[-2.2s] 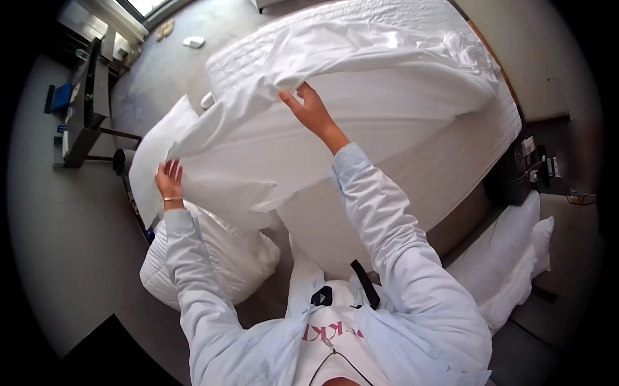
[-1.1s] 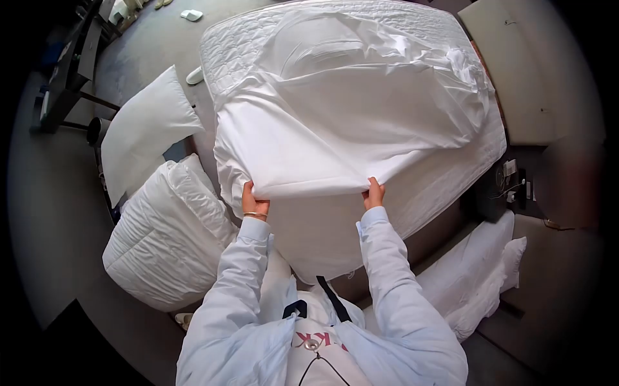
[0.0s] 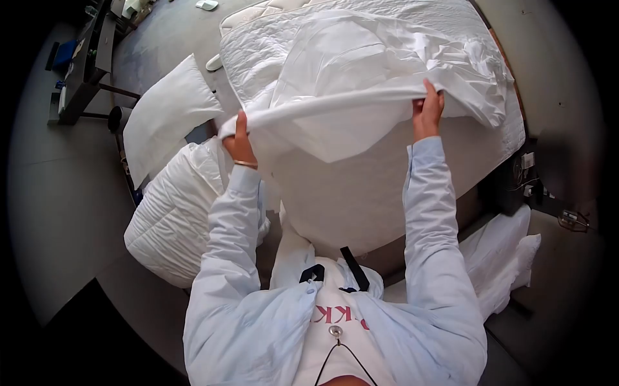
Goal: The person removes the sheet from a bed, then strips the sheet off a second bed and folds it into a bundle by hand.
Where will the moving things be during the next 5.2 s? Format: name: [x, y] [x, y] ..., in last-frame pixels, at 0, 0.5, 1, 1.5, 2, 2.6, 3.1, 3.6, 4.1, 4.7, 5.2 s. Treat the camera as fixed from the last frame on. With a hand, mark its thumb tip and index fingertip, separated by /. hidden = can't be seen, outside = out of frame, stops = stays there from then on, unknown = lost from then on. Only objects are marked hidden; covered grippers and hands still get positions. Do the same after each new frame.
white bed sheet: [358, 87] [400, 55] [400, 55] [400, 55] [400, 55] [400, 55] [400, 55] [478, 87] [483, 83] [494, 83] [503, 124]
left hand: [240, 114]/[243, 114] [262, 145]/[254, 139] unknown
right hand: [427, 80]/[430, 78] [337, 148]/[332, 148] [437, 258]/[433, 248] [409, 350]/[408, 343] [450, 318]/[448, 311] [505, 269]/[503, 264] [542, 200]/[540, 196] [536, 151]/[533, 148] [510, 114]/[506, 114] [509, 98]/[504, 101] [519, 158]/[513, 157]

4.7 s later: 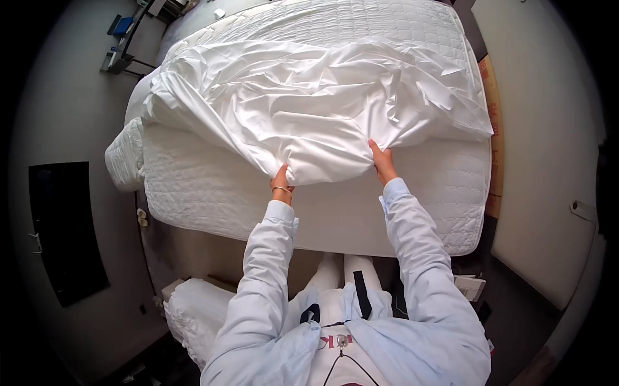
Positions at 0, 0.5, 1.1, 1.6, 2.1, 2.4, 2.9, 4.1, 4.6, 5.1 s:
white bed sheet: [314, 106] [297, 178] [327, 129] [369, 152] [371, 157] [373, 160] [371, 145] [366, 153] [367, 151] [347, 140]
left hand: [286, 165]/[283, 172] [243, 238]/[246, 235] [318, 152]/[302, 133] [340, 154]/[321, 135] unknown
right hand: [370, 141]/[369, 148] [326, 258]/[330, 252] [384, 141]/[381, 134] [458, 149]/[478, 146] [429, 203]/[430, 176] [424, 191]/[416, 182] [445, 136]/[447, 124] [454, 178]/[455, 172] [450, 162]/[463, 156] [368, 193]/[370, 171]

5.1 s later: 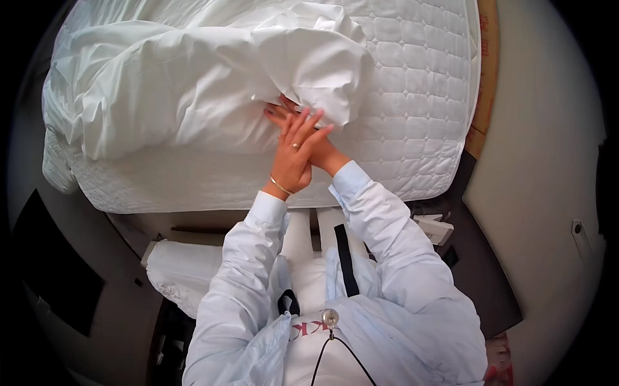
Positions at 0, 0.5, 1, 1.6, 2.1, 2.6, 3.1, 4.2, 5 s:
white bed sheet: [222, 82] [219, 90] [202, 123] [183, 149] [148, 128] [122, 138] [125, 128] [115, 134] [127, 208]
left hand: [309, 155]/[329, 127] [330, 146]/[339, 119] [306, 199]/[285, 182] [228, 189]/[239, 170] [225, 162]/[189, 150] [157, 181]/[130, 173] [164, 164]/[128, 145] [146, 155]/[122, 154] [165, 271]/[152, 270]
right hand: [282, 144]/[276, 115] [340, 75]/[353, 56] [318, 176]/[317, 166] [245, 154]/[202, 163] [207, 143]/[184, 141] [169, 132]/[144, 131] [150, 133]/[139, 125] [134, 131]/[102, 111] [163, 199]/[160, 185]

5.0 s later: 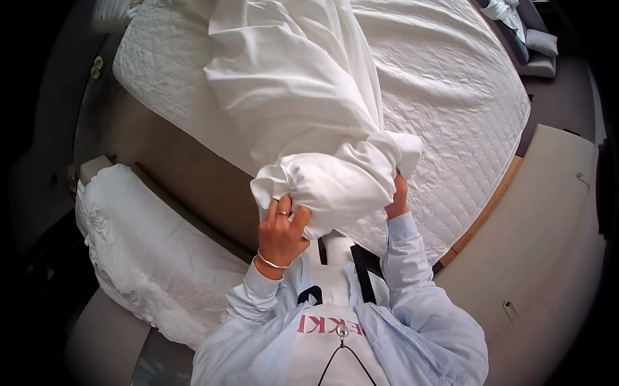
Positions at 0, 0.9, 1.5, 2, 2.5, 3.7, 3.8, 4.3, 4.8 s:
white bed sheet: [319, 130] [300, 137] [285, 118] [276, 105] [274, 106] [310, 117] [318, 118] [302, 105] [294, 80]
left hand: [299, 222]/[300, 212] [284, 198]/[288, 179] [169, 302]/[169, 286] [48, 136]/[50, 139] [68, 94]/[62, 112] [277, 108]/[274, 89] [303, 115]/[298, 91] [305, 85]/[299, 92] [282, 139]/[306, 92]
right hand: [388, 171]/[381, 158] [353, 224]/[341, 209] [339, 155]/[311, 119] [333, 151]/[307, 115] [337, 151]/[310, 114] [357, 192]/[358, 167] [359, 191]/[361, 167] [350, 131]/[331, 101] [338, 95]/[330, 64]

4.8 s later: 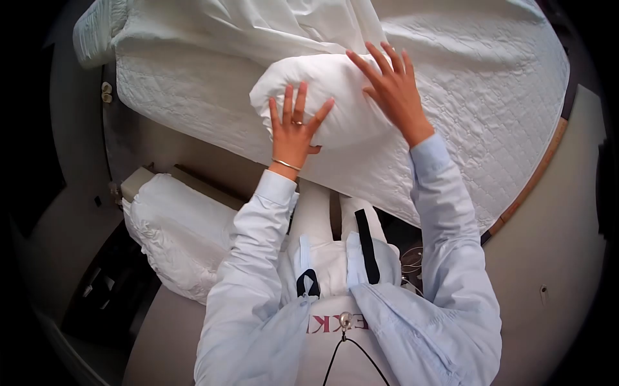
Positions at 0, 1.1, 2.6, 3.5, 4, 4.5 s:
white bed sheet: [314, 82] outside outside outside outside outside
left hand: [317, 147]/[332, 99] [192, 11]/[178, 15] [263, 65]/[260, 12] [219, 26]/outside [159, 21]/[163, 25] outside/[158, 5]
right hand: [370, 89]/[353, 57] [292, 30]/[235, 1] outside outside outside outside

